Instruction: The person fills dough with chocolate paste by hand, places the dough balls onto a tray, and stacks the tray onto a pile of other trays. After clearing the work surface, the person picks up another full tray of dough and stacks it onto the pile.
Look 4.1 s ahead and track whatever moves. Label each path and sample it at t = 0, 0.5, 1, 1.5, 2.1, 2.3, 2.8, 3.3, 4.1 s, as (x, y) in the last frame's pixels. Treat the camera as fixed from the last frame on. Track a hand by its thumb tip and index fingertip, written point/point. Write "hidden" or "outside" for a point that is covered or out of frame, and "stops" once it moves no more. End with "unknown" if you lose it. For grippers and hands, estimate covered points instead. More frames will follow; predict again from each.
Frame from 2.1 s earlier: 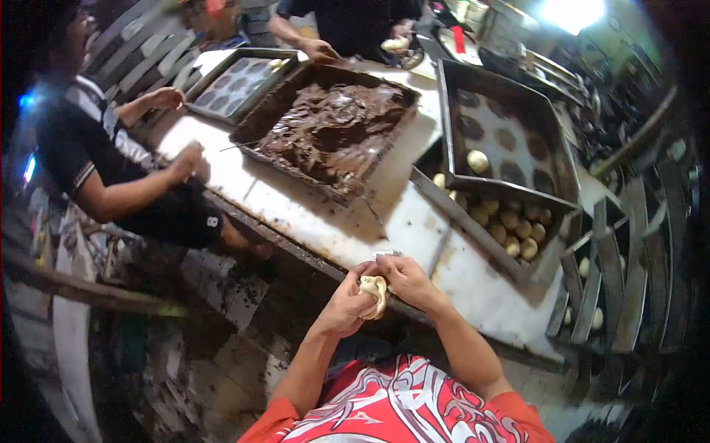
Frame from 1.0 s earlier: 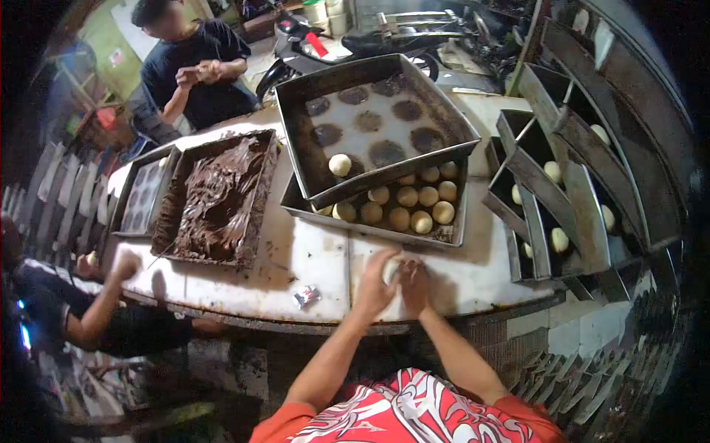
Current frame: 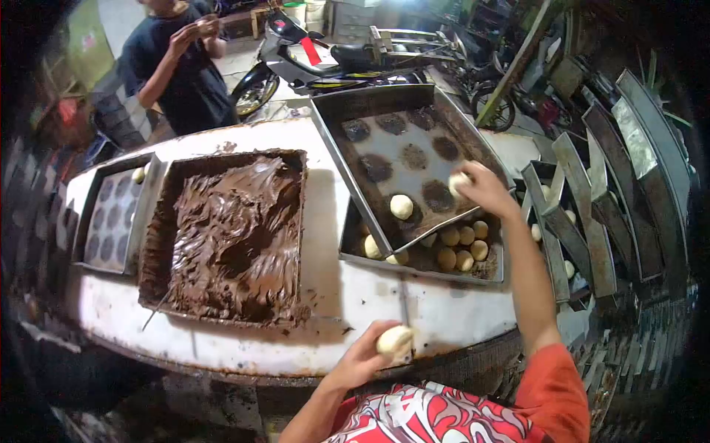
pale dough ball: (459, 184) (438, 192) stops
pale dough ball: (394, 341) (367, 374) (321, 352) (247, 355) (241, 381) (285, 405) (349, 418) (452, 338) hidden
chocolate-coated metal spoon: (319, 318) (319, 318) (290, 302) (260, 284) (318, 300) (317, 305) (325, 313) stops
left hand: (393, 359)/(399, 322) (381, 387)/(365, 365) (312, 367)/(300, 336) (220, 367)/(222, 343) (227, 414)/(205, 368) (279, 437)/(243, 393) (339, 423)/(344, 404) (473, 346)/(466, 332) (438, 333)/(424, 315)
right hand: (462, 184)/(458, 171) (349, 360)/(343, 349) (282, 331)/(282, 326) (255, 288)/(263, 285) (324, 310)/(321, 305) (326, 326)/(321, 319) outside (487, 371)/(482, 368) (459, 317)/(462, 313)

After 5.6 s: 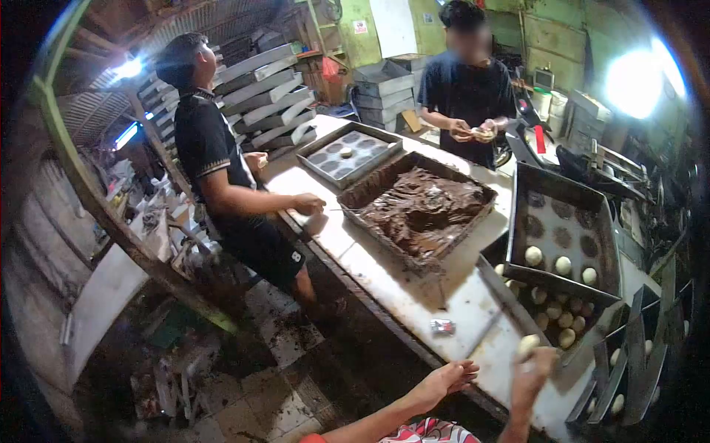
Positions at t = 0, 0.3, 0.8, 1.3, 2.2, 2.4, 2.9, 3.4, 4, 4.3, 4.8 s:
pale dough ball: (527, 347) (376, 358) (385, 335) (397, 290) (377, 251) (372, 274) (358, 344) (413, 383) (483, 373) (499, 348) (529, 294)
chocolate-coated metal spoon: (440, 284) (440, 284) (438, 276) (425, 223) (431, 261) (440, 271) (440, 285) stops
left hand: (463, 365)/(470, 358) (372, 359)/(379, 350) (389, 334)/(390, 326) (389, 288)/(402, 272) (353, 250)/(378, 236) (363, 270)/(371, 253) (355, 340)/(362, 330) (416, 388)/(421, 383) (486, 358)/(487, 340) (447, 337)/(448, 330) (453, 295)/(458, 293)
right hand: (519, 355)/(528, 354) (386, 351)/(386, 349) (428, 282)/(438, 278) (428, 228)/(428, 226) (437, 262)/(435, 254) (442, 278)/(442, 271) (348, 353)/(352, 340) (422, 393)/(426, 385) (502, 366)/(504, 361) (526, 362)/(529, 362) (522, 288)/(528, 272)

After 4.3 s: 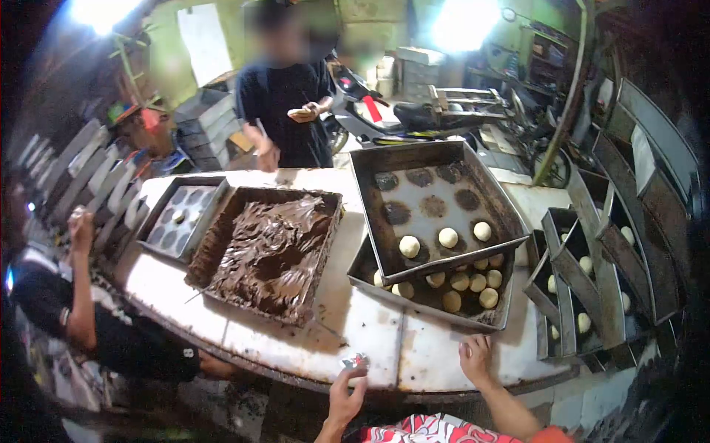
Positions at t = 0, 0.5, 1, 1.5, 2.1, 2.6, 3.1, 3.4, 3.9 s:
pale dough ball: (424, 359) (423, 307) (397, 212) stops
pale dough ball: hidden hidden hidden hidden outside (300, 412) (323, 357) (238, 342) (215, 334)
chocolate-coated metal spoon: (323, 326) (323, 326) (323, 326) (323, 326) (323, 326) (325, 320) (311, 273) (277, 272) (265, 270)
left hand: (364, 377)/(361, 368) (341, 343)/(346, 335) (337, 364)/(342, 357) (420, 404)/(419, 396) outside (291, 414)/(302, 403) (317, 371)/(319, 346) (231, 344)/(243, 333) (207, 333)/(223, 326)
right hand: (460, 345)/(464, 343) (412, 314)/(411, 291) (388, 202)/(396, 203) (450, 293)/(454, 289) outside (330, 332)/(339, 319) (319, 290)/(316, 286) (292, 274)/(292, 268) (272, 273)/(276, 273)

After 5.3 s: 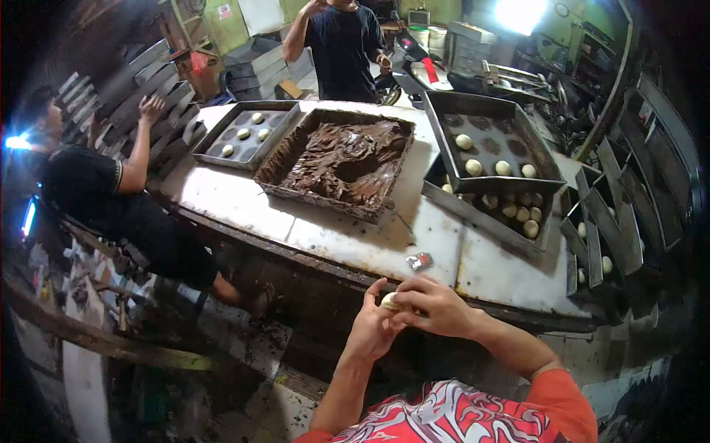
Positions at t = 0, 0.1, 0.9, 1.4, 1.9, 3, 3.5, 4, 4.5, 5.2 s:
pale dough ball: (392, 301) (419, 299) (485, 257) (501, 200) (512, 139) (498, 142) stops
pale dough ball: hidden hidden hidden hidden hidden (424, 311) (416, 294) (416, 269) (333, 253) (346, 249)
chocolate-coated metal spoon: (401, 218) (401, 218) (401, 218) (401, 218) (401, 218) (401, 218) (401, 218) (374, 202) (346, 185) (397, 233)
left hand: (396, 302)/(384, 276) (418, 300)/(413, 275) (492, 264)/(495, 233) (431, 242)/(434, 231) (434, 237)/(435, 226) (409, 311)/(428, 306) (405, 294)/(411, 282) (443, 230)/(438, 223) (427, 153)/(433, 154) (327, 250)/(344, 236)
right hand: (402, 315)/(398, 297) (436, 315)/(433, 299) (491, 252)/(491, 245) (486, 254)/(487, 255) (511, 138)/(513, 132) (439, 324)/(442, 315) (417, 226)/(421, 217) (406, 248)/(405, 240) (353, 193)/(351, 193) (408, 240)/(398, 225)

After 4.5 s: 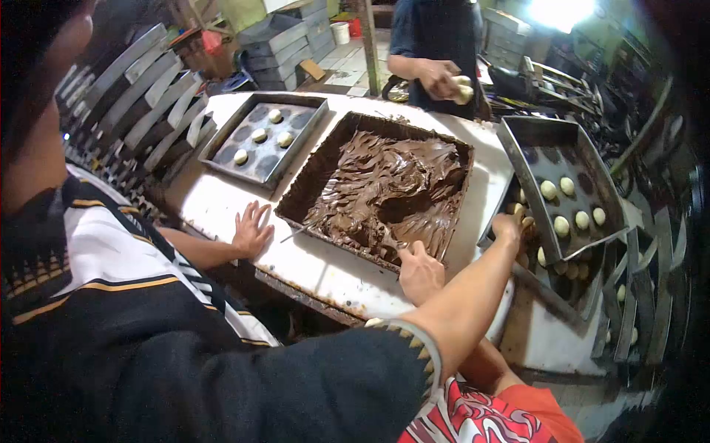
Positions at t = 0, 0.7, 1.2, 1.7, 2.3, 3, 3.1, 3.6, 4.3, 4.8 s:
pale dough ball: (375, 322) (393, 332) (445, 387) (437, 394) (540, 351) (551, 348) (553, 347) (562, 344) (575, 177) (575, 177)
pale dough ball: hidden (518, 274) (518, 274) (518, 274) (518, 274) (518, 274) (519, 295) (489, 319) (433, 355) (388, 412)
chocolate-coated metal spoon: (397, 245) (449, 301) (449, 299) (449, 297) (449, 297) (449, 297) (449, 297) (449, 297) hidden hidden
left hand: (495, 205)/(500, 204) (375, 343)/(394, 320) (445, 395)/(446, 364) (438, 390)/(446, 381) (550, 359)/(552, 342) (538, 297)/(543, 283) (537, 294)/(542, 283) (534, 286)/(536, 274) (461, 359)/(462, 346) (398, 434)/(394, 415)
right hand: (407, 260)/(403, 256) (461, 312)/(454, 299) (469, 352)/(461, 349) (451, 412)/(454, 399) (545, 380)/(547, 373) (551, 332)/(554, 332) (539, 342)/(543, 340) (569, 345)/(563, 331) (590, 201)/(588, 190) (436, 304)/(455, 286)

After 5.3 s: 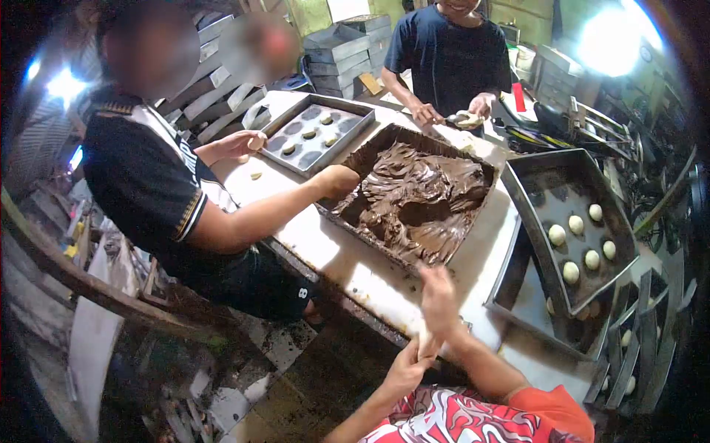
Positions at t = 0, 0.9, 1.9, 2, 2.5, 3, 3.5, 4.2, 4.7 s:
pale dough ball: (426, 344) (372, 222) (357, 378) (335, 381) (366, 415) (556, 390) (584, 346) (621, 224) (538, 180)
chocolate-coated metal spoon: hidden (396, 240) hidden hidden hidden (451, 293) stops
left hand: (431, 357)/(431, 331) (345, 209)/(370, 203) (349, 372)/(347, 345) (334, 375)/(335, 357) (364, 422)/(379, 406) (550, 387)/(564, 374) (537, 340)/(544, 332) (528, 307)/(528, 308) (411, 311)/(407, 298)
right hand: (426, 278)/(420, 267) (402, 236)/(397, 225) (350, 373)/(346, 366) (324, 399)/(321, 391) (374, 421)/(378, 412) (567, 386)/(568, 381) (556, 369)/(558, 371) (624, 232)/(626, 219) (559, 187)/(551, 182)

